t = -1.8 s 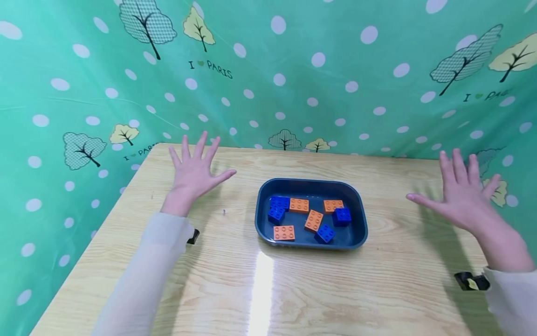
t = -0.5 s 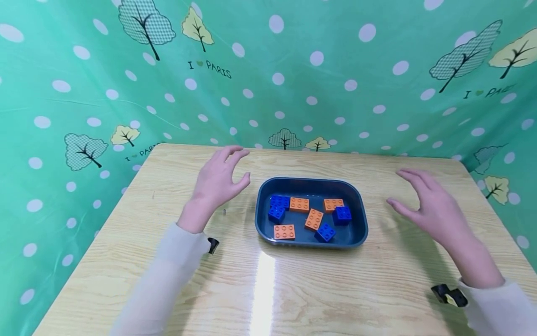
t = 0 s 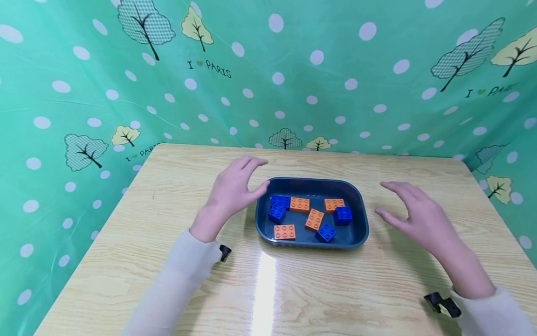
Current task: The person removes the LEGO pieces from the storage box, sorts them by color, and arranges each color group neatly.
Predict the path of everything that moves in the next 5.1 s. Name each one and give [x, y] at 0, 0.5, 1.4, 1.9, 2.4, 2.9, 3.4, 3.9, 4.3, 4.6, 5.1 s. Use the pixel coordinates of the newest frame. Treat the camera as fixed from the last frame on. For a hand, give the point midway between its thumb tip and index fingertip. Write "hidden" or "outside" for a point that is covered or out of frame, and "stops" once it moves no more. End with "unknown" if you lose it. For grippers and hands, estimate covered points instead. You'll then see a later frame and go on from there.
blue square LEGO brick: [326, 232] [326, 232] [326, 232] [326, 232] [327, 232] [327, 232] [330, 224] [313, 211] [280, 187] [252, 175] [235, 169]
left hand: [264, 172] [290, 195] [322, 230] [327, 231] [325, 231] [324, 232] [325, 221] [305, 208] [270, 184] [241, 172] [224, 168]
right hand: [380, 199] [366, 209] [357, 219] stops

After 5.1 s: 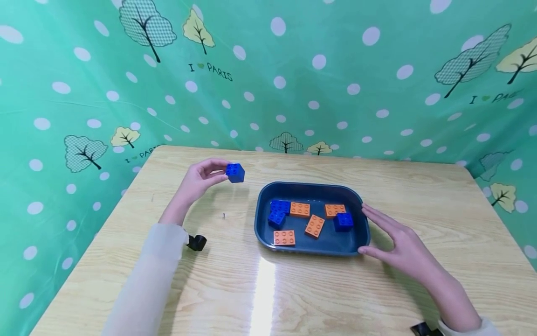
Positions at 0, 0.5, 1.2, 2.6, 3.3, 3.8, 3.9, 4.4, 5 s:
left hand: [224, 171] [222, 172] [223, 171] [250, 170] [287, 193] [323, 215] [330, 217] [340, 219] [343, 227]

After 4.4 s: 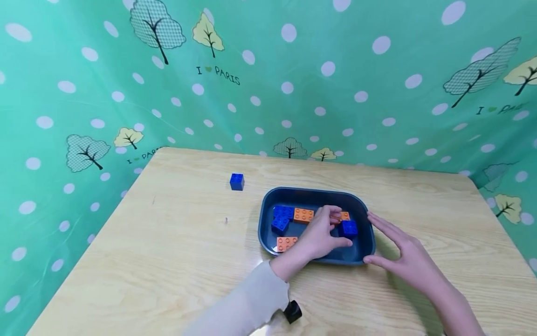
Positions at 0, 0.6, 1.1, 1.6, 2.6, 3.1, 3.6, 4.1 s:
blue square LEGO brick: [349, 229] [349, 229] [355, 235] [357, 229] [287, 183] [229, 163] [216, 165] [222, 178]
left hand: [346, 226] [349, 235] [349, 235] [352, 227] [278, 181] [217, 158] [206, 160] [211, 174]

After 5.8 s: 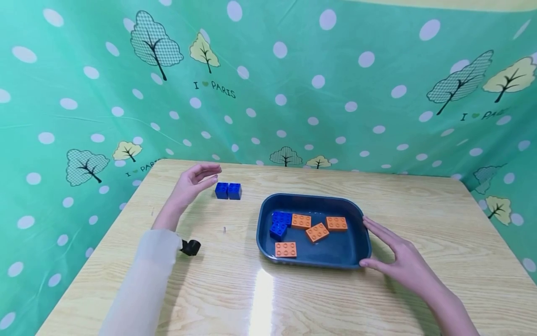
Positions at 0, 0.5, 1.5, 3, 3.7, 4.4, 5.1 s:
left hand: [213, 172] [227, 175] [251, 191] [278, 226] [276, 224] [282, 227] [287, 229]

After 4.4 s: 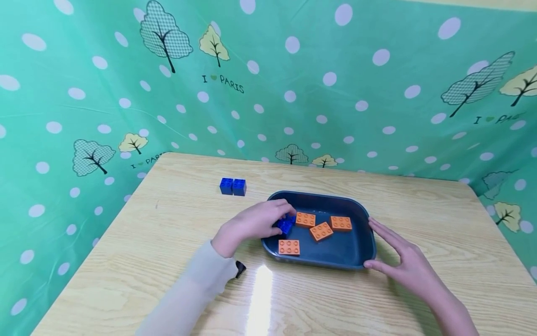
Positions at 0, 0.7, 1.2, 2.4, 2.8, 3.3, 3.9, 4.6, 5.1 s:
blue square LEGO brick with printed eyes: [285, 228] [292, 230] [305, 237] [284, 212] [256, 204] [214, 184] stops
left hand: [287, 225] [292, 228] [300, 237] [277, 210] [246, 201] [204, 181] [201, 180] [206, 180] [203, 176]

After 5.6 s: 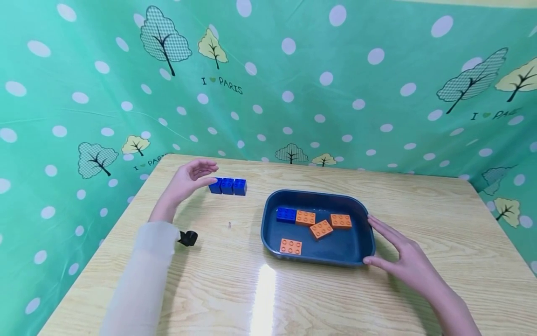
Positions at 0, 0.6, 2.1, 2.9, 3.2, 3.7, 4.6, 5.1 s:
blue flat rectangular LEGO brick: [286, 215] [286, 215] [286, 214] [287, 203] [287, 196] [277, 190] [205, 167] [194, 177]
left hand: [211, 171] [246, 176] [281, 216] [283, 205] [282, 197] [270, 188] [194, 163] [182, 174]

